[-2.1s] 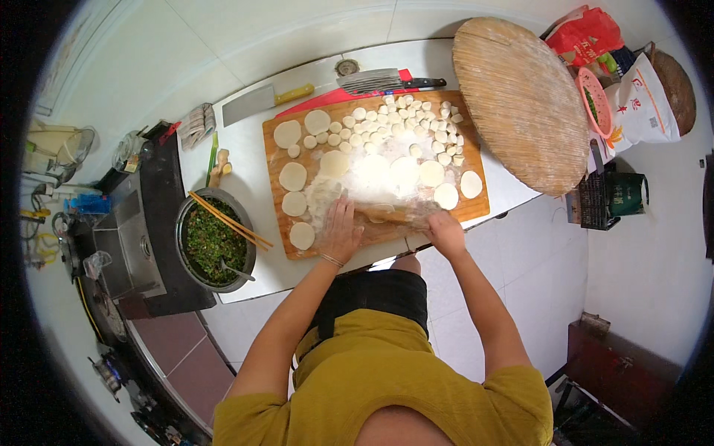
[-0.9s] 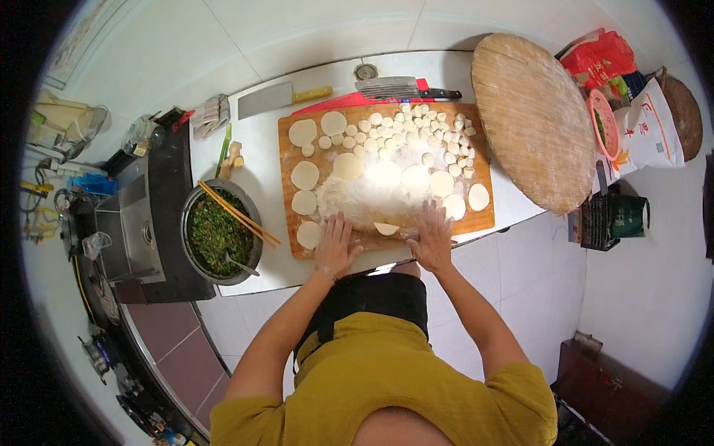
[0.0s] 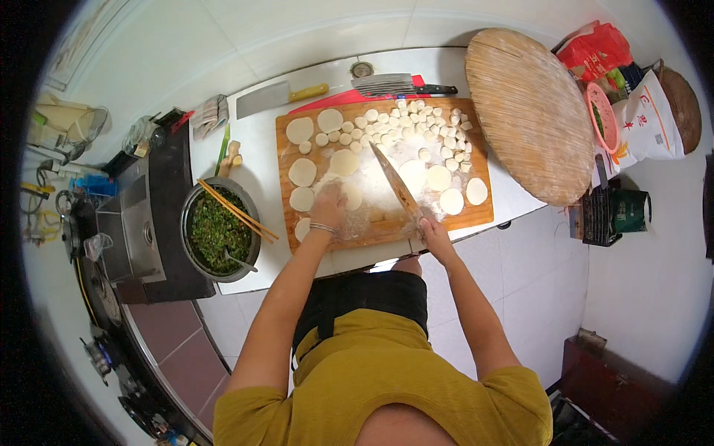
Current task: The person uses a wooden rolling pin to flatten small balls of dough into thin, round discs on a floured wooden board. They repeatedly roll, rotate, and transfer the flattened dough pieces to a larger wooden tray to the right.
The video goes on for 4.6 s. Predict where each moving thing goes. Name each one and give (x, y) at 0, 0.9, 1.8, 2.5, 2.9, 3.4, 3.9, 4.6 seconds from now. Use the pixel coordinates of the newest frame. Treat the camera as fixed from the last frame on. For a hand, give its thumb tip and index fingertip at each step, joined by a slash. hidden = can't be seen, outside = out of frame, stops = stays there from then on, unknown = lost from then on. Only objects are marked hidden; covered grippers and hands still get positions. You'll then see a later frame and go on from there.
wooden rolling pin: (400, 191) (386, 225) (380, 208) (389, 217) (383, 224) (376, 210) (408, 185) (409, 185)
round piece of dough: (350, 197) (381, 208) (375, 215) (380, 217) (380, 210) (376, 217) (382, 213) (354, 200)
left hand: (346, 199)/(341, 189) (362, 227)/(350, 197) (354, 205)/(335, 179) (353, 229)/(346, 201) (350, 240)/(342, 211) (348, 219)/(333, 193) (379, 202)/(379, 192) (313, 152)/(306, 142)
right hand: (422, 221)/(417, 225) (413, 236)/(415, 221) (403, 238)/(411, 223) (415, 225)/(415, 209) (405, 235)/(413, 206) (406, 227)/(409, 212) (427, 225)/(436, 223) (425, 224)/(434, 224)

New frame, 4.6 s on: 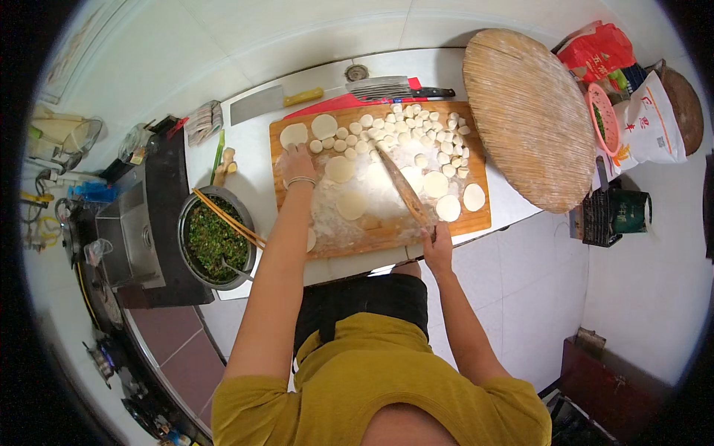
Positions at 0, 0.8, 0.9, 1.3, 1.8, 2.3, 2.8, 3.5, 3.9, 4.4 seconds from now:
wooden rolling pin: (405, 191) (404, 191) (401, 193) (396, 218) (386, 223) (386, 224) (380, 197) (412, 191) (386, 234) (383, 227)
round piece of dough: (350, 205) (327, 196) (319, 188) stops
round piece of dough: (299, 152) (386, 212) (386, 212) (390, 214) (389, 216) (390, 217) (385, 215) (386, 213) (379, 224) (377, 225)
left hand: (308, 157)/(301, 147) (346, 209)/(349, 189) (350, 208)/(349, 185) (368, 231)/(359, 205) (359, 230)/(349, 201) (359, 224)/(347, 196) (387, 207)/(391, 207) (393, 224)/(401, 211) (356, 239)/(349, 213) (357, 226)/(347, 197)
right hand: (422, 231)/(431, 230) (423, 233)/(430, 233) (420, 232)/(428, 231) (416, 232)/(424, 225) (407, 217)/(417, 191) (407, 227)/(412, 207) (407, 235)/(407, 230) (428, 230)/(432, 230) (409, 247)/(414, 232) (404, 218)/(418, 192)

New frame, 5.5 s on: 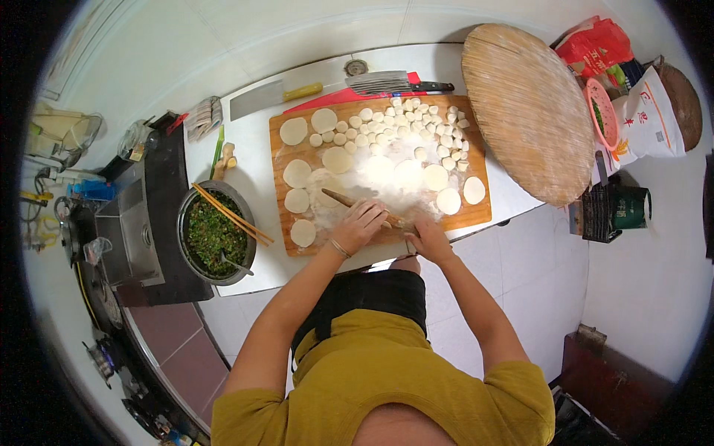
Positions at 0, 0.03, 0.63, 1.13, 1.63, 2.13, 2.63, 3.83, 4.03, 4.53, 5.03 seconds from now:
wooden rolling pin: (380, 215) (381, 216) (414, 202) (420, 194) (389, 226) (377, 222) (385, 221) (390, 203) (387, 227) (413, 185) (428, 186)
round piece of dough: (377, 219) (378, 219) (397, 220) (373, 202) (377, 211) (376, 210) (374, 215) (392, 215) (391, 213) (387, 211) (382, 209)
left hand: (379, 229)/(385, 215) (381, 228)/(387, 217) (387, 219)/(390, 211) (386, 221)/(388, 191) (358, 231)/(341, 202) (348, 229)/(335, 202) (348, 231)/(326, 207) (363, 200)/(346, 171) (357, 233)/(344, 205) (380, 218)/(369, 191) (373, 207)/(367, 201)
right hand: (407, 236)/(413, 223) (408, 237)/(414, 226) (428, 220)/(421, 228) (431, 217)/(430, 228) (412, 240)/(417, 227) (398, 224)/(409, 195) (407, 235)/(413, 220) (407, 192)/(421, 166) (407, 226)/(417, 201) (430, 214)/(440, 215) (447, 220)/(456, 220)

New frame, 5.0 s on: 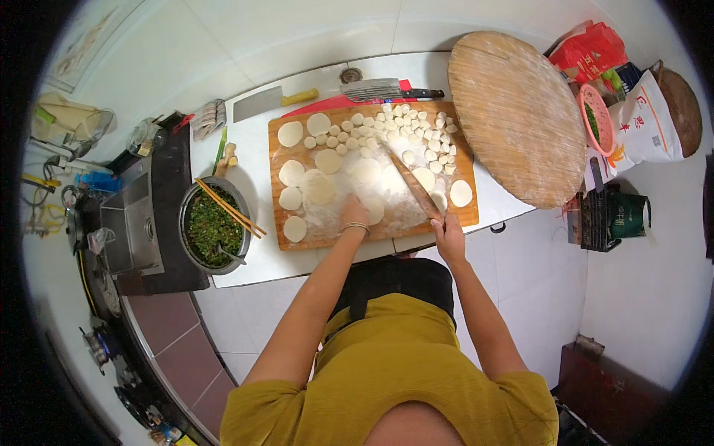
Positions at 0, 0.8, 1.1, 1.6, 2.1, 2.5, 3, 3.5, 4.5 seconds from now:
wooden rolling pin: (415, 187) (430, 191) (435, 194) (417, 195) (396, 206) (372, 212) (366, 198) (366, 209) (376, 217)
round piece of dough: (370, 210) (390, 155) (394, 136) stops
round piece of dough: (341, 149) (341, 149) (341, 149) (341, 148) (357, 210) (362, 209) (361, 206) (338, 214) (369, 215)
left hand: (364, 208)/(358, 203) (391, 180)/(391, 173) (339, 139)/(335, 134) (346, 155)/(343, 148) (365, 232)/(369, 208) (340, 225)/(332, 197) (342, 209)/(329, 182) (343, 225)/(329, 201) (341, 223)/(336, 201)
right hand: (433, 220)/(442, 221) (448, 226)/(453, 223) (455, 230)/(460, 227) (433, 224)/(440, 221) (413, 231)/(422, 229) (383, 221)/(390, 205) (384, 188)/(391, 164) (386, 227)/(392, 213) (391, 229)/(394, 213)

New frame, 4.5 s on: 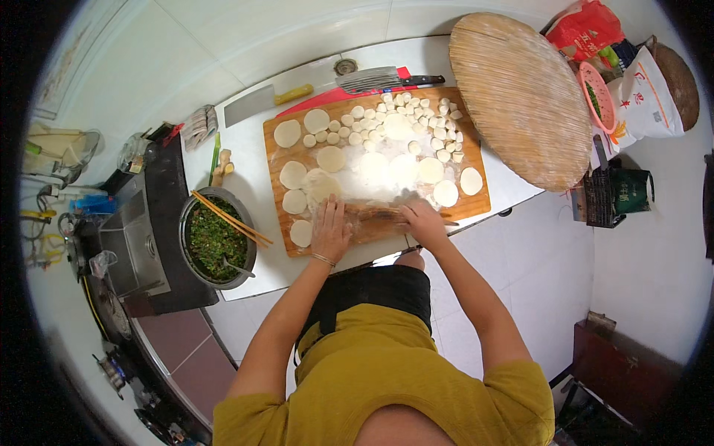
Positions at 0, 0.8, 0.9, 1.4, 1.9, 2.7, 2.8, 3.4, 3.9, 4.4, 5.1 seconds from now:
wooden rolling pin: (385, 213) (376, 222) (373, 211) (379, 224) (403, 186) (412, 193) (412, 193) (412, 192) (413, 201) (389, 209) (388, 226)
round piece of dough: (379, 213) (375, 213) (371, 210) (374, 210) (374, 217) (372, 218) (372, 218) (362, 191) (385, 212) stops
left hand: (349, 223)/(343, 200) (351, 237)/(336, 210) (350, 222)/(332, 196) (353, 245)/(340, 218) (375, 219)/(370, 199) (372, 221)/(370, 203) (369, 217)/(366, 204) (356, 183)/(353, 173) (389, 226)/(380, 193) (363, 214)/(352, 184) (363, 233)/(350, 204)
right hand: (402, 225)/(404, 208) (386, 224)/(391, 193) (384, 204)/(392, 173) (398, 227)/(397, 209) (421, 220)/(432, 213) (429, 231)/(440, 221) (430, 231)/(439, 221) (432, 229)/(439, 219) (431, 231)/(440, 220) (408, 204)/(418, 177) (407, 238)/(408, 222)

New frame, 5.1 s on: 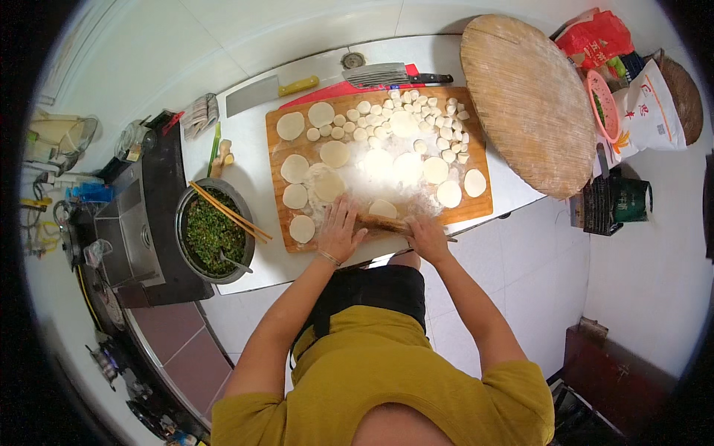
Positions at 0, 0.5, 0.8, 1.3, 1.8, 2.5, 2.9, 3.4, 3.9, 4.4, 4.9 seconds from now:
wooden rolling pin: (389, 224) (406, 189) (399, 223) (394, 218) (414, 188) (392, 223) (408, 187) (449, 182) (448, 179) (441, 178) (464, 194)
round piece of dough: (383, 210) (385, 208) (394, 208) (394, 207) (385, 205) (390, 210) (391, 210) (386, 207) (387, 206) (371, 202) (424, 139)
left hand: (363, 230)/(352, 201) (389, 223)/(392, 199) (366, 237)/(361, 210) (366, 223)/(355, 195) (393, 225)/(397, 199) (364, 245)/(357, 215) (386, 212)/(383, 191) (381, 208)/(375, 191) (387, 206)/(382, 201) (369, 200)/(367, 195) (415, 138)/(412, 128)
right hand: (408, 237)/(409, 221) (423, 228)/(433, 220) (422, 236)/(424, 222) (413, 230)/(417, 215) (431, 219)/(442, 211) (411, 235)/(414, 209) (428, 213)/(437, 202) (471, 219)/(477, 213) (470, 209)/(475, 201) (462, 211)/(468, 204) (477, 233)/(483, 230)

